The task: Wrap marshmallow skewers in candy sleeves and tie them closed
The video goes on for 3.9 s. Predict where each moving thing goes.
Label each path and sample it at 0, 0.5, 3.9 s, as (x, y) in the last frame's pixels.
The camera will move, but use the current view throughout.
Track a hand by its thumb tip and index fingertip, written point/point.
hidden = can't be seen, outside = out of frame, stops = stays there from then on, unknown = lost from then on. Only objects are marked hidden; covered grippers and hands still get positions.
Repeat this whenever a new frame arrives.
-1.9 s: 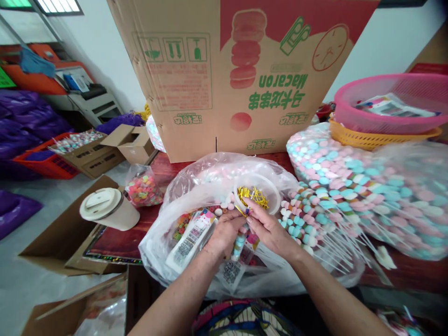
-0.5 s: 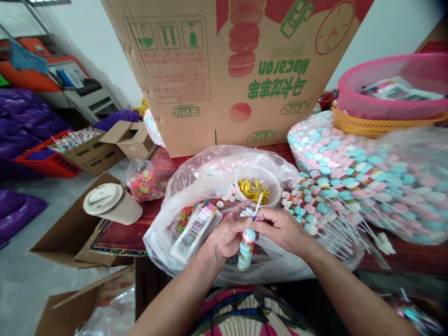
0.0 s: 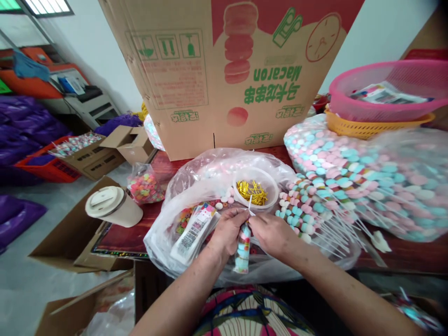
marshmallow skewer in printed sleeve: (244, 248) (240, 235) hidden
left hand: (250, 209)/(247, 216) (170, 179)/(216, 187) (246, 233)/(239, 221)
right hand: (255, 222)/(250, 228) (244, 220)/(242, 231) unknown

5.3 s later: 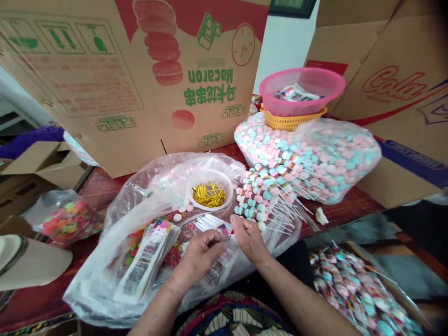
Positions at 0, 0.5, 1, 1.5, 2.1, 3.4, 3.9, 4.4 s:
clear printed candy sleeve: (220, 243) (218, 238) (220, 232) (209, 220) (213, 221) (220, 235) (221, 235) (228, 238)
pastel marshmallow skewer: hidden hidden hidden hidden (253, 201) (242, 225) (235, 231) (236, 233)
left hand: (229, 242)/(225, 249) (232, 243)/(224, 224) (220, 230)/(216, 246) (206, 225)/(213, 224) (202, 226)/(210, 225) (230, 239)/(229, 235) (234, 247)/(232, 232) (247, 258)/(241, 241)
right hand: (231, 216)/(239, 235) (227, 224)/(238, 236) (229, 223)/(235, 230) (291, 168)/(288, 176) (292, 203)/(279, 200) (270, 221)/(262, 224) (256, 225)/(256, 232) (255, 225)/(247, 226)

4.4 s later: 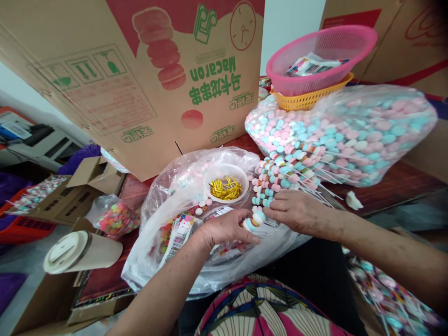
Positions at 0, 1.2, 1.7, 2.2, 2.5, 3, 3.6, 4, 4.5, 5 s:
clear printed candy sleeve: (245, 227) (235, 229) (237, 228) (226, 240) (226, 248) (223, 245) (218, 265) (227, 240) (197, 229) (196, 239)
pastel marshmallow skewer: (252, 222) (239, 227) (237, 228) (226, 240) (226, 248) (223, 245) (218, 265) (227, 240) (199, 227) (196, 239)
left hand: (264, 245)/(258, 229) (241, 253)/(242, 223) (249, 242)/(248, 234) (227, 236)/(228, 239) (231, 235)/(236, 239) (228, 234)/(234, 232) (233, 249)/(235, 253) (223, 242)/(224, 241) (202, 230)/(204, 237) (192, 215)/(194, 218)
right hand: (271, 214)/(263, 215) (267, 224)/(263, 229) (262, 219)/(262, 224) (246, 218)/(248, 224) (240, 216)/(244, 222) (226, 230)/(232, 235) (234, 242)/(223, 236) (234, 238)/(233, 247) (216, 200)/(222, 207) (224, 185)/(228, 187)

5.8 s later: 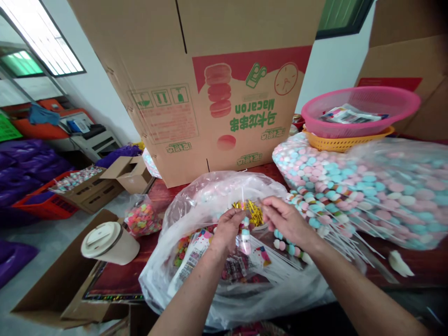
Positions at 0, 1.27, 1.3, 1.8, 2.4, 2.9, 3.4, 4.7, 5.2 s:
clear printed candy sleeve: (245, 234) (252, 254) (252, 255) (248, 265) (252, 268) (246, 269) (250, 266) hidden outside
pastel marshmallow skewer: (245, 234) (252, 256) (252, 257) (248, 265) (252, 268) (246, 269) (250, 266) hidden outside
gold twist tie: (260, 204) (254, 227) (253, 227) (254, 230) (256, 233) (256, 240) hidden hidden hidden
left hand: (249, 213)/(247, 216) (259, 232)/(256, 238) (258, 231)/(255, 238) (258, 233)/(255, 239) (261, 234)/(258, 240) (265, 235)/(261, 241) (251, 222)/(249, 231) unknown
right hand: (260, 212)/(252, 214) (254, 230)/(258, 240) (255, 230)/(259, 240) (253, 233)/(264, 245) (255, 236)/(249, 237) (252, 239)/(247, 220) (255, 238)/(247, 235) unknown

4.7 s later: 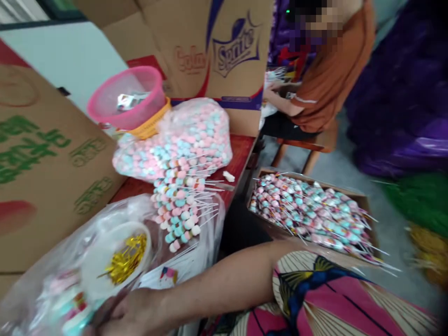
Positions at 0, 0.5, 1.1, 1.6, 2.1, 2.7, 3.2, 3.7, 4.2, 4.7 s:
clear printed candy sleeve: hidden hidden (170, 298) (155, 302) (149, 296) (152, 297) (126, 302) (126, 306) (129, 313) (165, 301)
pastel marshmallow skewer: hidden hidden hidden hidden hidden hidden hidden (158, 247) (167, 262) (170, 286)

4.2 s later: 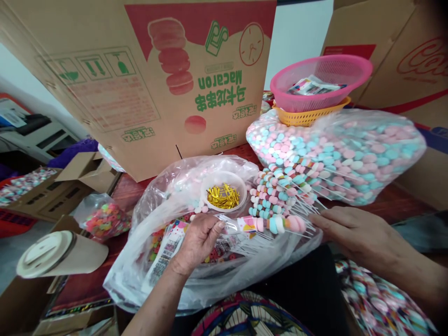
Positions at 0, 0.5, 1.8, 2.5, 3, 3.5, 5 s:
clear printed candy sleeve: (232, 225) (246, 242) hidden (240, 237) (241, 242) (240, 246) (240, 248)
pastel marshmallow skewer: (273, 224) (261, 239) (249, 236) (250, 236) (248, 241) (246, 241) (242, 247)
left hand: (224, 226)/(222, 237) (262, 263)/(253, 245) unknown
right hand: (329, 225)/(302, 222) (298, 231)/(283, 233) (286, 237)/(274, 239) (287, 231)/(275, 234) (278, 240)/(267, 243) (273, 227)/(266, 230) (266, 230)/(272, 238)

